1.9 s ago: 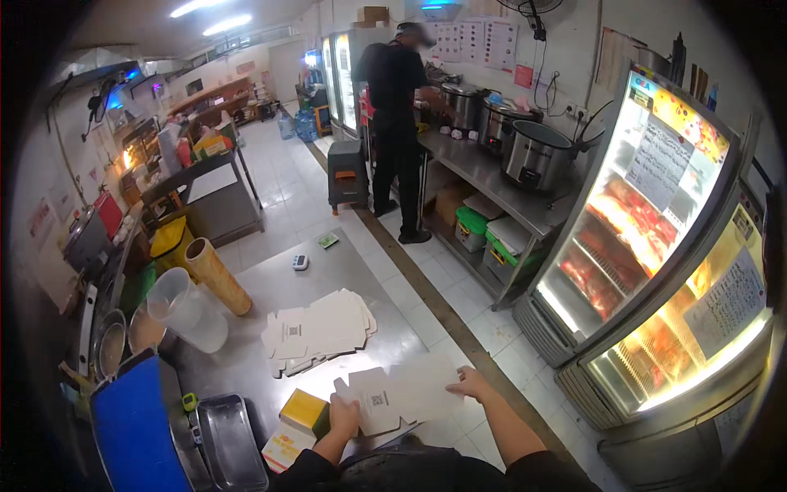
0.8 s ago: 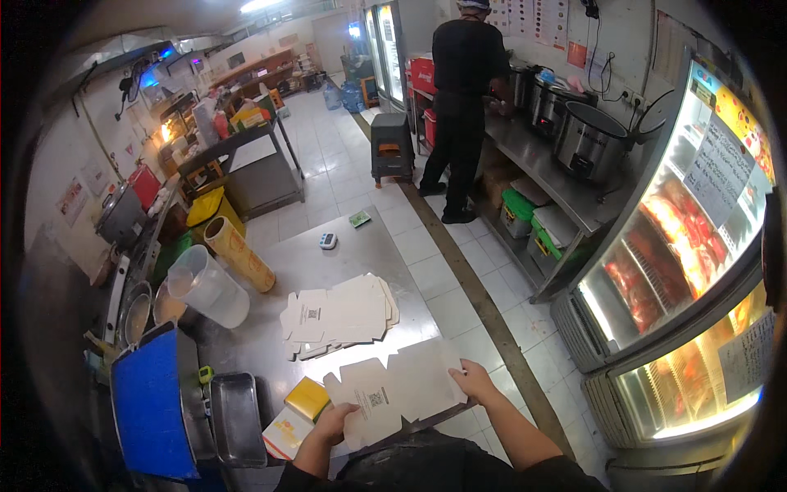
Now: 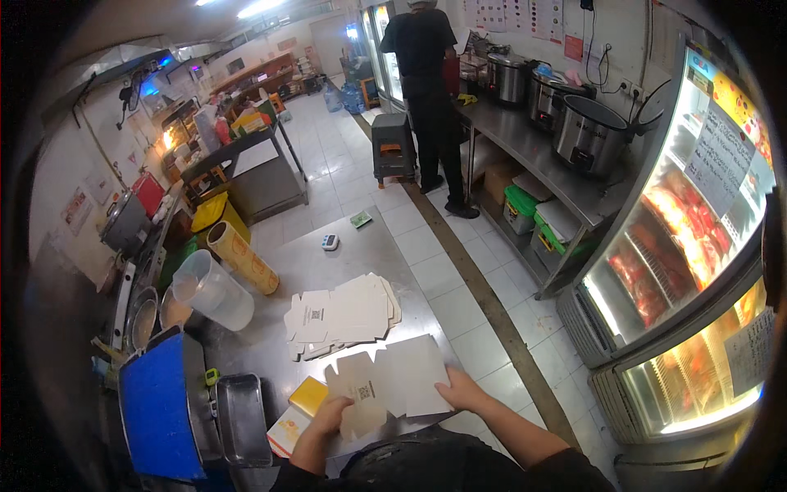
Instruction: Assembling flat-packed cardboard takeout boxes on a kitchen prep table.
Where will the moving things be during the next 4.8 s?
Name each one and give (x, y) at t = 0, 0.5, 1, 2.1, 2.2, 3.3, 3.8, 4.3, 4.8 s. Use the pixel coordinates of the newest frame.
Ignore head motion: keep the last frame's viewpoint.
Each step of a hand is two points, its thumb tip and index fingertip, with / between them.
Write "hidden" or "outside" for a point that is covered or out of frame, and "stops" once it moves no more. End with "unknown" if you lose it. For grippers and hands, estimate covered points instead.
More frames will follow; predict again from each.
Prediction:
small bunch of flat cardboard box blanks: (389, 384) (398, 378) (420, 390) (433, 390) (438, 390) (411, 378) (413, 378) (415, 378) (408, 382)
left hand: (350, 405)/(354, 398) (356, 395)/(363, 386) (369, 394)/(362, 386) (369, 413)/(382, 400) (374, 420)/(389, 412) (401, 405)/(405, 390) (410, 397)/(416, 376) (408, 398)/(415, 373) (405, 399)/(402, 366)
right hand: (435, 386)/(435, 367) (447, 384)/(444, 372) (466, 390)/(467, 376) (477, 383)/(477, 370) (481, 383)/(480, 370) (456, 386)/(461, 372) (467, 381)/(463, 372) (439, 369)/(442, 347) (422, 377)/(427, 369)

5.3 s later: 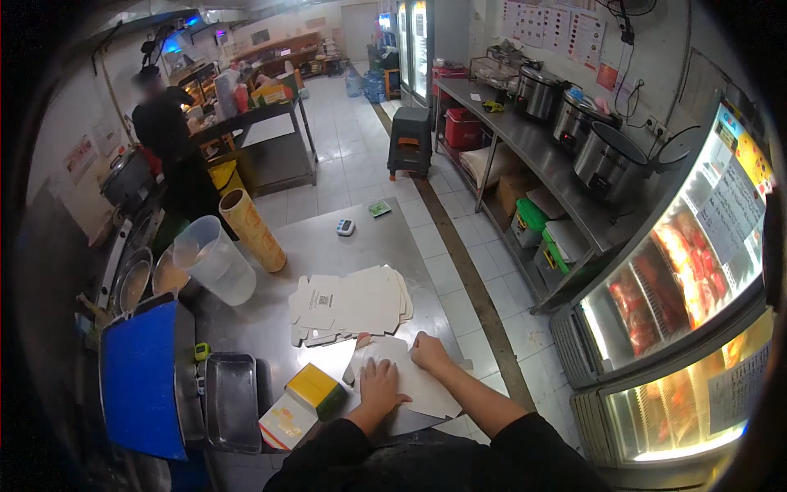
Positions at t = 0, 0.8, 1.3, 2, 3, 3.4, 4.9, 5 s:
small bunch of flat cardboard box blanks: (406, 381) (419, 392) (420, 391) (425, 390) (430, 380) (421, 373) (418, 382) (419, 380)
left hand: (407, 400)/(393, 366) (403, 396)/(385, 362) (400, 397)/(377, 359) (389, 388)/(375, 371) (392, 403)/(393, 398) (389, 394)/(386, 390) (391, 416)/(394, 402) (393, 415)/(394, 403)
right hand: (410, 356)/(417, 351) (405, 367)/(408, 345) (403, 363)/(410, 350) (399, 419)/(398, 391) (407, 408)/(412, 403) (410, 389)/(410, 370) (423, 405)/(417, 395) (424, 405)/(420, 396)

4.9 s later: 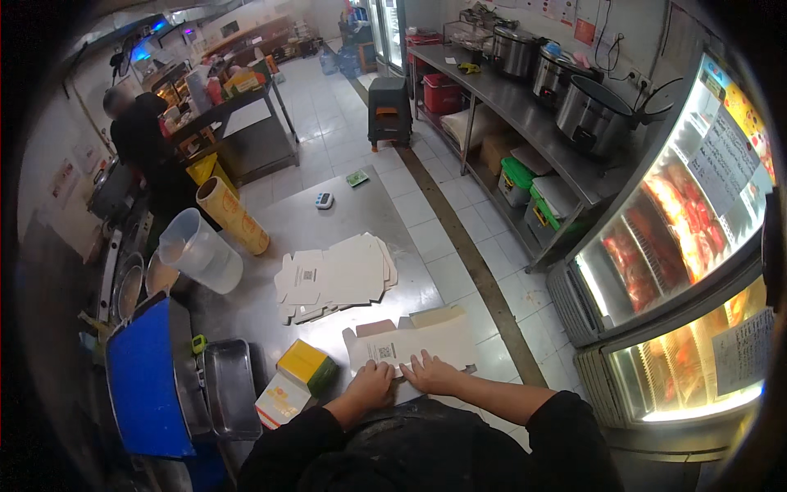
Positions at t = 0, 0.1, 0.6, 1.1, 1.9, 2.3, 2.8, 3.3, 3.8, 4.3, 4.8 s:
small bunch of flat cardboard box blanks: (409, 349) (410, 348) (409, 348) (409, 347) (407, 340) (407, 340) (408, 355) (403, 347) (379, 325) (404, 336) (412, 339)
left hand: (386, 387)/(387, 372) (387, 386)/(388, 373) (385, 381)/(388, 364) (388, 385)/(393, 363) (380, 363)/(378, 358) (377, 359)/(372, 344) (380, 366)/(373, 362) (378, 360)/(376, 357) (376, 357)/(379, 356) (381, 374)/(381, 376) (387, 384)/(386, 383)
right hand: (417, 374)/(410, 364) (418, 373)/(413, 364) (418, 374)/(414, 369) (411, 374)/(406, 364) (405, 356)/(406, 350) (411, 359)/(414, 336) (434, 393)/(426, 367) (433, 370)/(432, 362) (447, 348)/(438, 333) (466, 366)/(458, 354) (454, 351)/(465, 341)

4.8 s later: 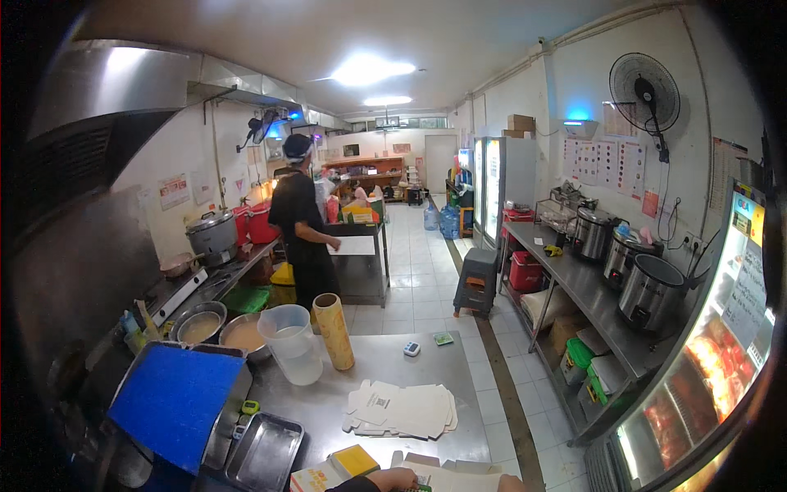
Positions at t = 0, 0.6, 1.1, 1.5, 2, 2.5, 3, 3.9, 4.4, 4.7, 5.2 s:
small bunch of flat cardboard box blanks: (451, 477) (447, 473) (456, 468) (460, 465) (427, 480) stops
orange, yellow and green takeout box blank: hidden hidden hidden hidden (375, 437) (352, 408) (297, 410) (293, 435) stops
left hand: outside outside outside/(421, 488) (434, 471)/(436, 468) (351, 448)/(350, 447) (341, 460)/(335, 445) (332, 452)/(336, 443) (345, 464)/(348, 455) (301, 437)/(299, 429) (306, 439)/(308, 436) (303, 437)/(305, 431)
right hand: outside/(496, 491) outside/(503, 477) outside/(501, 477) outside/(494, 483) (425, 483)/(427, 470) (364, 428)/(365, 420) (333, 452)/(329, 444) (330, 462)/(330, 455) (352, 475)/(348, 469) (344, 459)/(340, 442) (343, 465)/(333, 456)

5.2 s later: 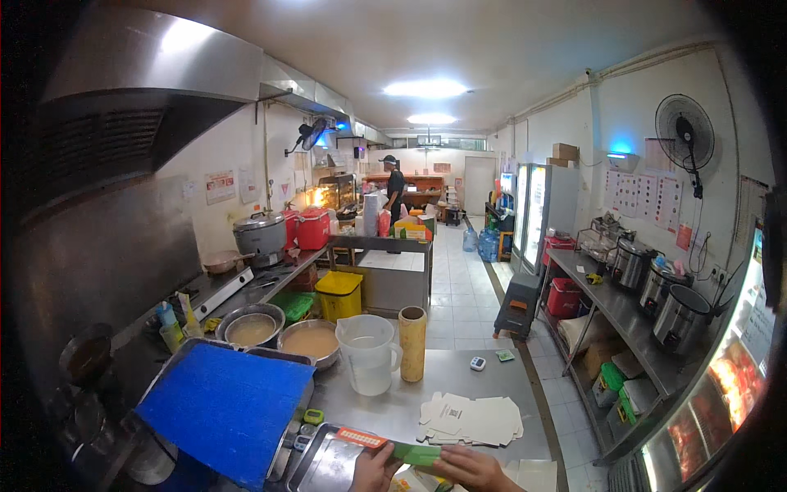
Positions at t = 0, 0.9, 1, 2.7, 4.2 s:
orange, yellow and green takeout box blank: (393, 450) (393, 466) (396, 471) (416, 463) (416, 467)
left hand: (396, 448)/(396, 442) (400, 451)/(399, 442) (400, 451)/(400, 443) (396, 461)/(390, 447) (409, 459)/(391, 450)
right hand: (446, 471)/(440, 463) (431, 462)/(431, 456) (434, 458)/(434, 453) (439, 465)/(435, 453) (429, 466)/(426, 457)

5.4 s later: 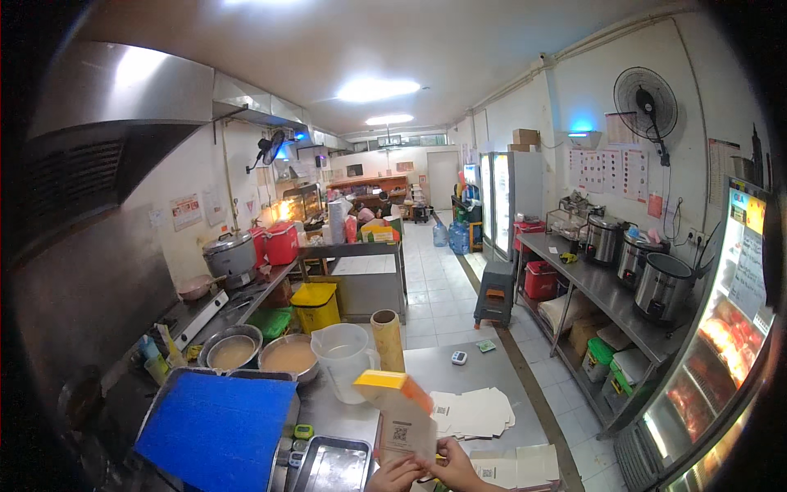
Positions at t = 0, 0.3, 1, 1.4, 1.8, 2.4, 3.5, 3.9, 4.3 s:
orange, yellow and green takeout box blank: (403, 424) (383, 428) (358, 464) (364, 450) (367, 459) (386, 448) (390, 468) (397, 466) (398, 461)
left hand: (414, 475)/(423, 470) (401, 464)/(401, 460) (404, 470)/(403, 466) (399, 468)/(397, 463) (376, 460)/(375, 455) (412, 477)/(407, 463) (400, 473)/(401, 466) (374, 455)/(369, 446) (383, 461)/(375, 452)
right hand: (425, 456)/(426, 442) (423, 466)/(423, 460) (414, 470)/(414, 465) (413, 471)/(413, 466) (415, 475)/(415, 462) (409, 471)/(412, 452) (411, 476)/(413, 470) (419, 473)/(417, 462) (413, 464)/(408, 451)

